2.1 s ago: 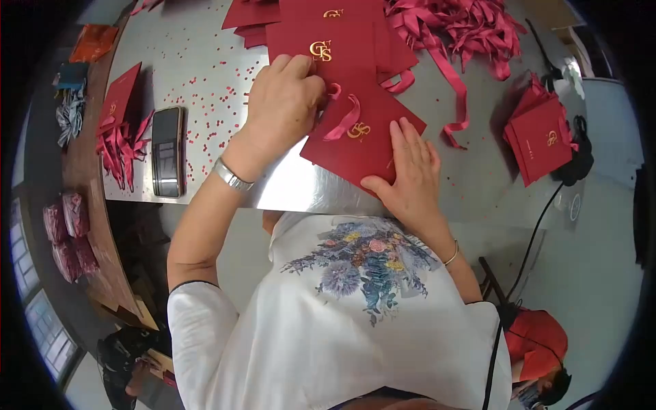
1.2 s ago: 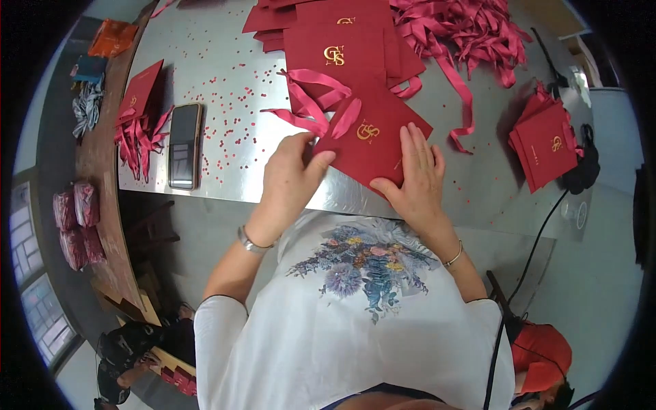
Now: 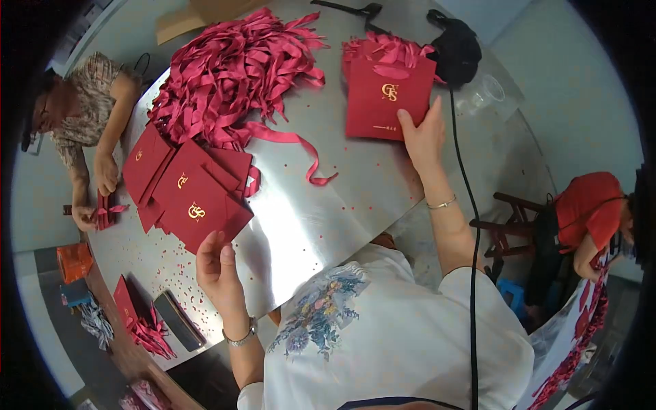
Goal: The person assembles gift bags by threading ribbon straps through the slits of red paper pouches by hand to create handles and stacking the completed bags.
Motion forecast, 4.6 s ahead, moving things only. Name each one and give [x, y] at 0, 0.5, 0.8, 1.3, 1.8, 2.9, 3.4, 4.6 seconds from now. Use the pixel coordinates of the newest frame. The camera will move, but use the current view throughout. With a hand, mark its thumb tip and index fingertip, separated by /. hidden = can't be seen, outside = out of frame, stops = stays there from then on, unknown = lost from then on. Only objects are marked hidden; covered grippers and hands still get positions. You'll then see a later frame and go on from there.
red paper gift bag with gold logo and ribbon handles: [388, 98] [384, 81] [372, 58] [370, 81] stops
red paper gift bag with gold logo: [205, 216] [205, 216] [205, 216] [204, 214] [236, 245] [278, 261] [279, 260] [284, 276]
pink satin ribbon strap: [294, 139] [294, 139] [294, 139] [294, 139] [309, 152] [306, 150] [269, 180] [266, 197]
left hand: [227, 247]/[215, 233] [213, 261]/[208, 251] [204, 265]/[200, 255] [182, 218]/[169, 205] [212, 236]/[201, 227] [253, 246]/[250, 236] [259, 242]/[258, 237] [259, 255]/[255, 243]
right hand: [398, 112]/[436, 97] [378, 109]/[408, 75] [368, 83]/[397, 54] [327, 147]/[324, 117] [329, 188]/[313, 185] [327, 200]/[308, 203] [291, 225]/[291, 219] [263, 248]/[261, 243]

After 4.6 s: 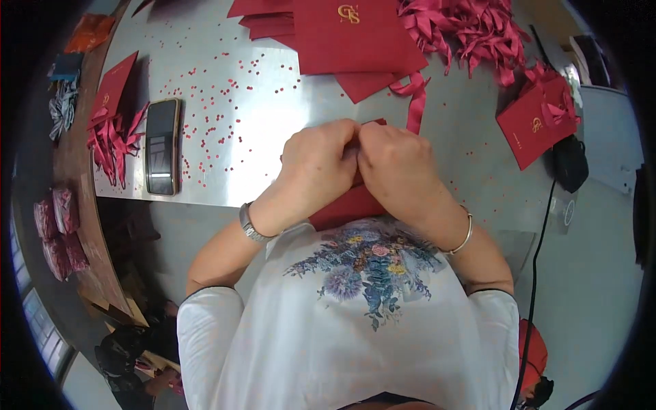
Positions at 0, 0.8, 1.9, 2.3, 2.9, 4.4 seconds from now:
red paper gift bag with gold logo: [348, 190] [343, 181] [349, 174] [349, 173] [346, 177] [352, 177]
pink satin ribbon strap: [416, 111] [416, 109] [418, 162] [428, 171] [369, 137] [373, 137]
left hand: [347, 149]/[353, 133] [344, 141]/[349, 138] [302, 155]/[304, 144] [303, 154]/[306, 141] [309, 155]/[312, 140] [312, 160]/[313, 150]
right hand: [367, 148]/[369, 142] [354, 157]/[366, 136] [463, 202]/[460, 167] [493, 252]/[483, 210] [329, 167]/[334, 155] [319, 158]/[333, 160]

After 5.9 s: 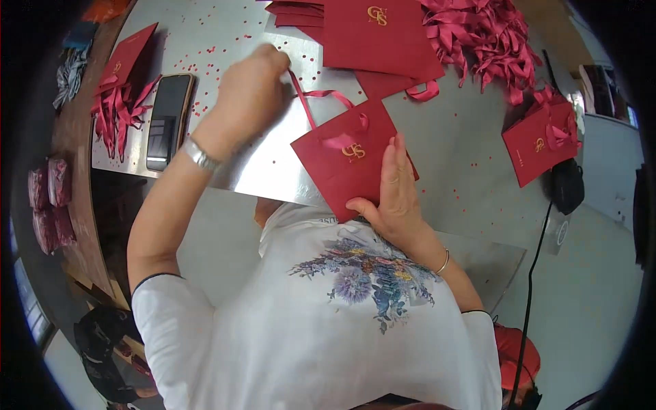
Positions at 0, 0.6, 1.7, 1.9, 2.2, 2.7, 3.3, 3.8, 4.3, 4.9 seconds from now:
red paper gift bag with gold logo: [355, 159] [354, 157] [359, 151] [330, 144] [335, 144] [332, 157] [334, 172] [337, 180] [327, 179] [322, 179]
pink satin ribbon strap: [342, 139] [336, 126] [321, 58] [327, 75] [327, 76] [331, 82] [332, 91] [341, 101] [325, 103] [311, 102]
pink satin ribbon strap: hidden hidden [460, 121] [464, 142] [457, 106] [444, 137] [436, 140] [430, 144] [427, 142] [422, 142]
left hand: [274, 74]/[281, 69] [302, 66]/[309, 66] [293, 115]/[297, 103] [258, 105]/[279, 86] [283, 117]/[294, 100] [325, 132]/[322, 115] [329, 140]/[326, 124] [334, 148]/[338, 133] [320, 152]/[323, 138] [313, 148]/[314, 135]
right hand: [350, 205]/[386, 145] [350, 204]/[377, 143] [472, 157]/[477, 150] [477, 175]/[480, 169] [441, 124]/[446, 120] [365, 131]/[367, 126] [351, 136]/[360, 138] [337, 139]/[350, 143] [337, 148]/[347, 147] [327, 146]/[336, 147]

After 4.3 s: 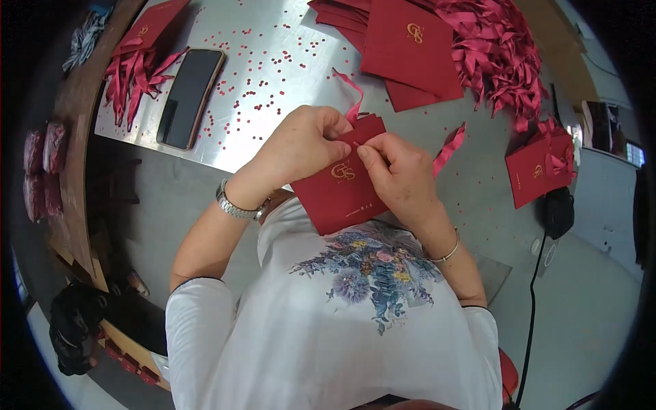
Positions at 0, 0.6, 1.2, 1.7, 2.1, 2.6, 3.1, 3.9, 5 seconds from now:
red paper gift bag with gold logo: [345, 177] [339, 178] [340, 179] [344, 180] [333, 177] [328, 170] [333, 168] [349, 171] [346, 177]
pink satin ribbon strap: [355, 105] [340, 101] [336, 105] [346, 100] [341, 94] [312, 94] [320, 91] [356, 92] [356, 97]
pink satin ribbon strap: [445, 155] [440, 155] [437, 156] [443, 148] [442, 147] [351, 143] [356, 143] [400, 170] [366, 144]
left hand: [341, 151]/[345, 138] [334, 146]/[336, 133] [330, 148]/[331, 138] [340, 145]/[345, 132] [335, 133]/[340, 138] [274, 101]/[279, 95] [282, 152]/[283, 138] [299, 163]/[295, 150] [306, 166]/[301, 156]
right hand: [361, 149]/[369, 149] [350, 146]/[358, 148] [349, 144]/[359, 147] [350, 138]/[358, 133] [347, 145]/[362, 139] [339, 158]/[359, 141] [349, 160]/[362, 143] [439, 254]/[437, 225] [325, 162]/[330, 164]

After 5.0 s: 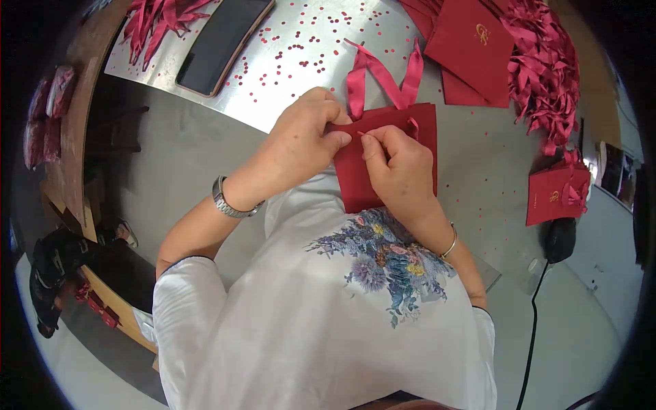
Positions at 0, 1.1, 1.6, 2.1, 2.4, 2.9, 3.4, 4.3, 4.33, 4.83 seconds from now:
red paper gift bag with gold logo: [383, 158] [386, 158] [386, 159] [386, 163] [386, 162] [387, 154] [380, 152] [388, 147] [387, 146] [381, 128]
pink satin ribbon strap: [412, 79] [409, 75] [417, 77] [421, 86] [420, 88] [417, 80] [412, 79] [414, 77] [413, 75] [404, 66]
pink satin ribbon strap: [412, 129] [406, 119] [409, 121] [420, 132] [420, 137] [387, 169] [376, 117] [390, 102] [389, 101] [375, 92]
left hand: [343, 138]/[339, 126] [342, 135]/[340, 125] [342, 134]/[346, 124] [347, 127]/[356, 123] [341, 135]/[354, 134] [340, 116]/[345, 114] [318, 21]/[335, 4] [386, 152]/[380, 101] [382, 150]/[376, 100] [167, 279]/[143, 292]
right hand: [366, 137]/[369, 141] [358, 135]/[370, 139] [361, 135]/[371, 120] [358, 141]/[375, 135] [357, 147]/[368, 139] [391, 185]/[411, 159] [388, 185]/[426, 141] [393, 166]/[420, 129] [393, 165]/[419, 128] [397, 147]/[414, 116]

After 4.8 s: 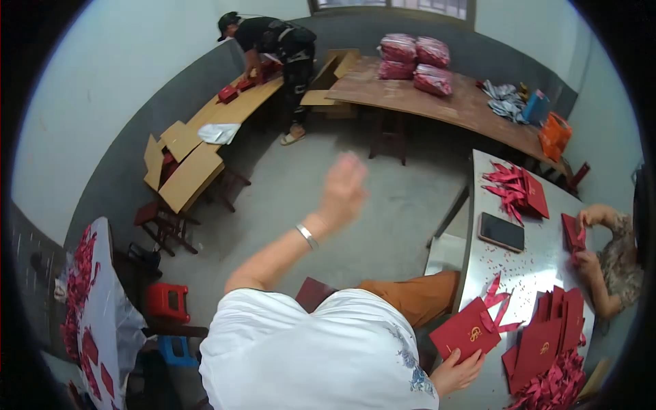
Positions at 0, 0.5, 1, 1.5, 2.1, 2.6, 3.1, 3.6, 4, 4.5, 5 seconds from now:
red paper gift bag with gold logo: [466, 336] [468, 337] [469, 339] [468, 343] [462, 328] [457, 326] [452, 354] [450, 367] outside outside outside
pink satin ribbon strap: [508, 327] [510, 327] [510, 327] [512, 328] [508, 327] [493, 325] [491, 359] [485, 380] outside outside hidden
pink satin ribbon strap: [488, 322] [489, 323] [490, 326] [491, 331] [485, 318] [478, 315] [467, 346] [470, 364] outside outside outside
left hand: [360, 193]/[362, 170] [233, 81]/[227, 83] [214, 47]/[207, 50] [196, 37]/[178, 39] [279, 80]/[275, 70] [478, 308]/[492, 290] [500, 355]/[491, 356] [499, 374]/[494, 372] [508, 379]/[510, 375] [473, 381]/[481, 382] [477, 373]/[487, 373]
right hand: [458, 351]/[480, 350] [458, 350]/[481, 352] [461, 355]/[481, 353] [460, 361]/[481, 359] [451, 345]/[481, 353] [453, 352]/[485, 358] [454, 378]/[463, 383] [449, 397]/[455, 401] outside outside unknown

